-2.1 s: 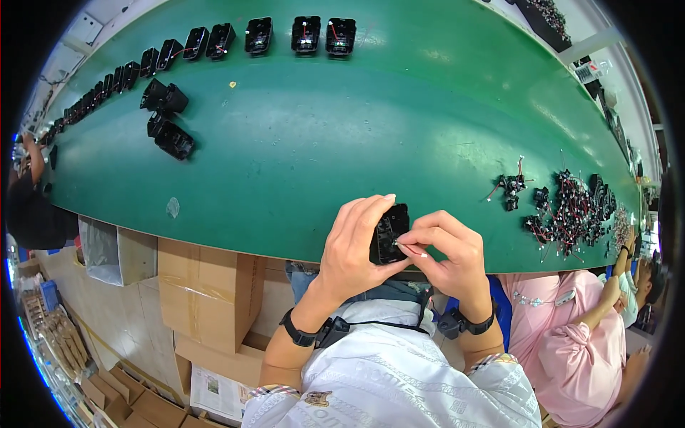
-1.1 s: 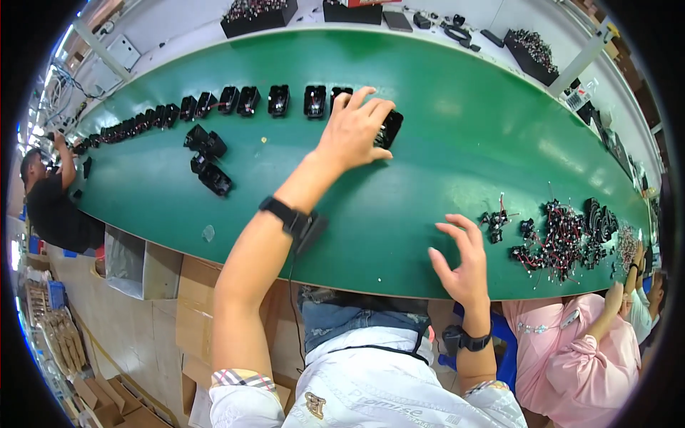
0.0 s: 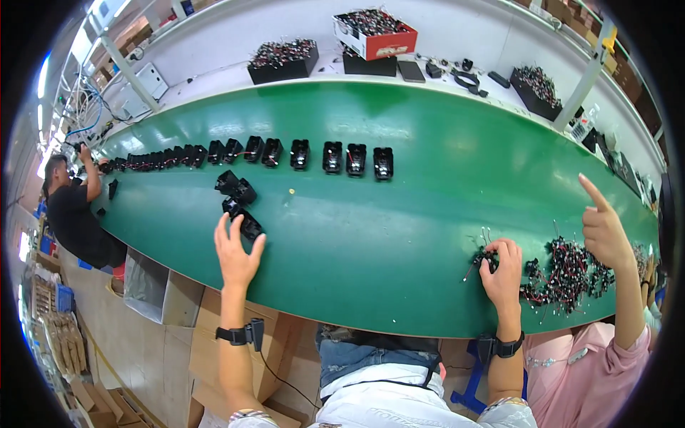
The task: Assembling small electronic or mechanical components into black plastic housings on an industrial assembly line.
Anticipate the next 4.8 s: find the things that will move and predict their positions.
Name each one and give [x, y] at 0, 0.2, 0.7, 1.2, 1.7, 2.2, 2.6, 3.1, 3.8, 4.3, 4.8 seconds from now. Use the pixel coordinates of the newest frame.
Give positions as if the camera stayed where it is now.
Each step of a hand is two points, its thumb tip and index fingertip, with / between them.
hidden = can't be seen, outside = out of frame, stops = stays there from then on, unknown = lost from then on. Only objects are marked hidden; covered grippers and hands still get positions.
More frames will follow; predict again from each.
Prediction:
black plastic housing: [248, 225] [250, 228] [313, 264] [359, 279] [366, 281] stops
small component with red wire: hidden hidden hidden hidden hidden [488, 278] [497, 275] [433, 296] [420, 304] [409, 329] [421, 307]
left hand: [260, 235]/[238, 215] [265, 232]/[249, 221] [330, 272]/[311, 250] [372, 290]/[355, 252] [378, 288]/[353, 241] [353, 232]/[322, 178] [352, 285]/[346, 268] [429, 317]/[427, 295] [415, 307]/[415, 300] [407, 305]/[413, 326] [381, 302]/[359, 255]
right hand: [488, 260]/[493, 249] [493, 251]/[498, 241] [501, 241]/[501, 231] [509, 236]/[508, 230] [489, 253]/[495, 239] [481, 281]/[486, 265] [490, 269]/[495, 262] [429, 300]/[434, 294] [422, 311]/[424, 303] [416, 329]/[416, 322] [422, 310]/[427, 304]

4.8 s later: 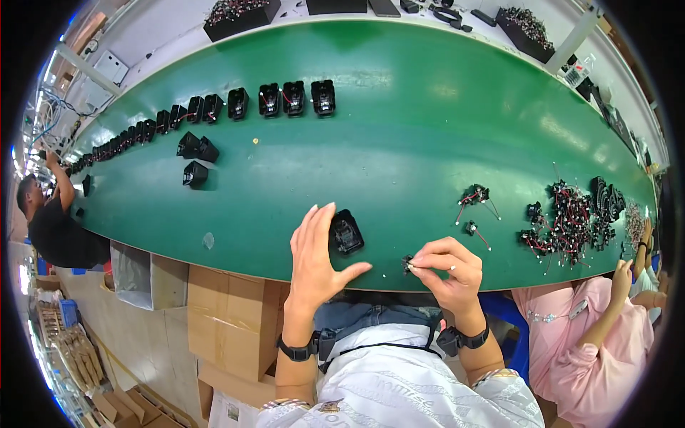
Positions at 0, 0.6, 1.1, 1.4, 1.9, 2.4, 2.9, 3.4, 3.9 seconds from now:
black plastic housing: [346, 232] [382, 260] [384, 271] [391, 267] [362, 146] [340, 95] [329, 90] stops
small component with red wire: [409, 263] [397, 274] [389, 281] [390, 275] [363, 154] [349, 125] [337, 101] stops
left hand: [363, 259]/[331, 207] [392, 280]/[373, 225] [391, 287]/[387, 229] [394, 281]/[396, 229] [368, 166]/[367, 120] [350, 108]/[342, 70] [238, 38]/[235, 44] [257, 19]/[256, 26] [253, 15]/[252, 24]
right hand: [411, 267]/[416, 260] [400, 278]/[403, 272] [399, 284]/[398, 278] [400, 276]/[396, 268] [459, 237]/[462, 216] [481, 215]/[492, 185] [438, 222]/[436, 214] [423, 213]/[423, 207] [419, 232]/[421, 224]

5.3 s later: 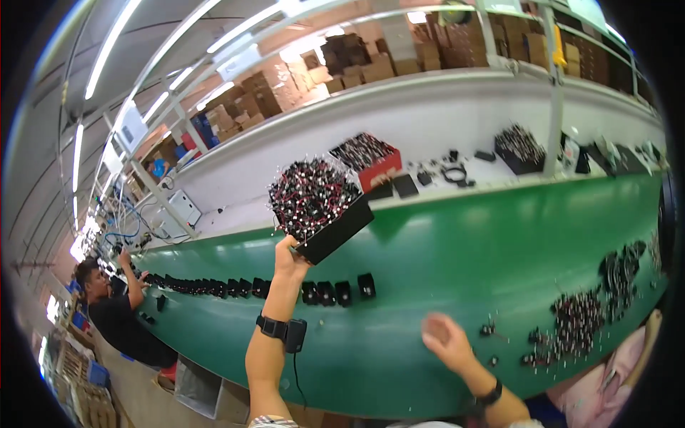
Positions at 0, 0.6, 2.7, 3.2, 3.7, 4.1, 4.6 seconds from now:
black box of wired components: [319, 209] [528, 288] [573, 317] [573, 319] [579, 316] stops
left hand: [301, 238]/[308, 232] [467, 316]/[478, 285] [413, 386]/[424, 376] [413, 388]/[424, 380] [404, 394]/[414, 385] [386, 390]/[394, 380] [283, 319]/[277, 310]
right hand: [427, 338]/[432, 318] [540, 325]/[535, 312] [583, 361]/[573, 351] [584, 360]/[572, 351] [554, 371]/[557, 362] [524, 384]/[553, 368] [437, 378]/[435, 369]

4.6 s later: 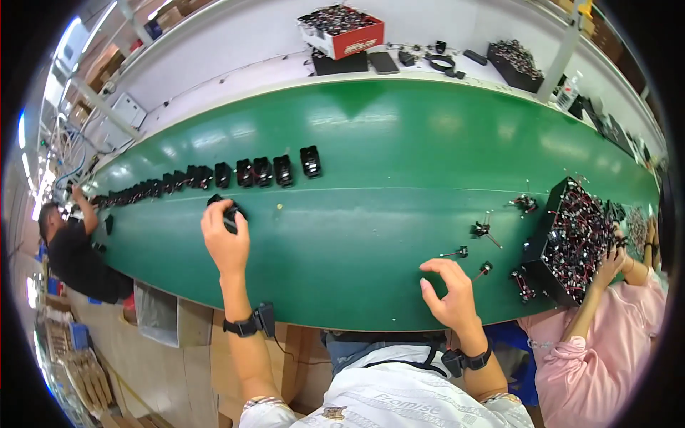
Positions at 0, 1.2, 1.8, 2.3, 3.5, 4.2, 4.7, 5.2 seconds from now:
black plastic housing: [230, 223] [347, 295] [336, 295] [363, 321] [389, 318] [389, 313] stops
black plastic housing: [216, 203] [363, 274] [369, 269] stops
black plastic housing: [236, 211] [369, 240] [376, 234] stops
black box of wired components: [569, 242] [569, 242] [569, 242] [569, 242] [569, 242] [476, 217] [462, 203] [380, 130]
small component with red wire: hidden hidden [453, 267] [441, 297] [409, 301] [416, 294] hidden hidden
left hand: [235, 214]/[228, 203] [361, 291]/[367, 262] [349, 299]/[331, 275] [388, 317]/[352, 287] [399, 328]/[385, 295] [397, 334]/[379, 298] [427, 238]/[407, 212] [306, 165]/[318, 148]
right hand: [429, 281]/[427, 270] [446, 245]/[460, 237] [449, 264]/[453, 260] [427, 294]/[428, 287] [416, 301]/[417, 296] [425, 307]/[429, 293] [469, 277]/[444, 260] [413, 297]/[421, 259]

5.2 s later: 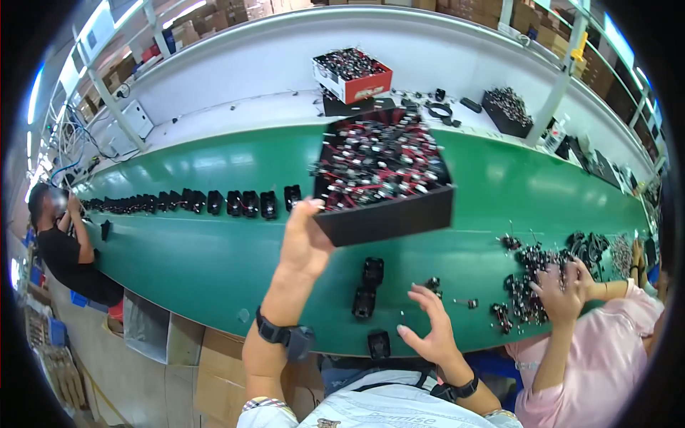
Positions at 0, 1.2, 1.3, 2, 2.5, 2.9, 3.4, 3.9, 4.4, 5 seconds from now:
black plastic housing: [379, 343] [379, 343] [379, 343] [376, 346] [382, 342] [384, 347] [389, 346] [391, 352] [390, 348] [405, 207]
black box of wired components: [383, 177] [282, 107] stops
small component with red wire: hidden hidden hidden [406, 329] [415, 330] [414, 341] [392, 357] [392, 360] [388, 352] [405, 212]
left hand: [315, 203]/[326, 188] [326, 174]/[328, 165] [333, 256]/[336, 243] [378, 358]/[377, 330] [387, 354]/[379, 322] [390, 362]/[383, 324] [393, 364]/[384, 322] [397, 370]/[391, 327] [395, 366]/[388, 328] [374, 312]/[348, 284]
right hand: [403, 330]/[412, 295] [396, 314]/[395, 306] [397, 311]/[399, 297] [404, 333]/[405, 328] [419, 334]/[420, 326] [417, 344]/[419, 339] [398, 360]/[397, 355] [396, 363]/[397, 357] [394, 361]/[397, 327] [402, 211]/[407, 196]

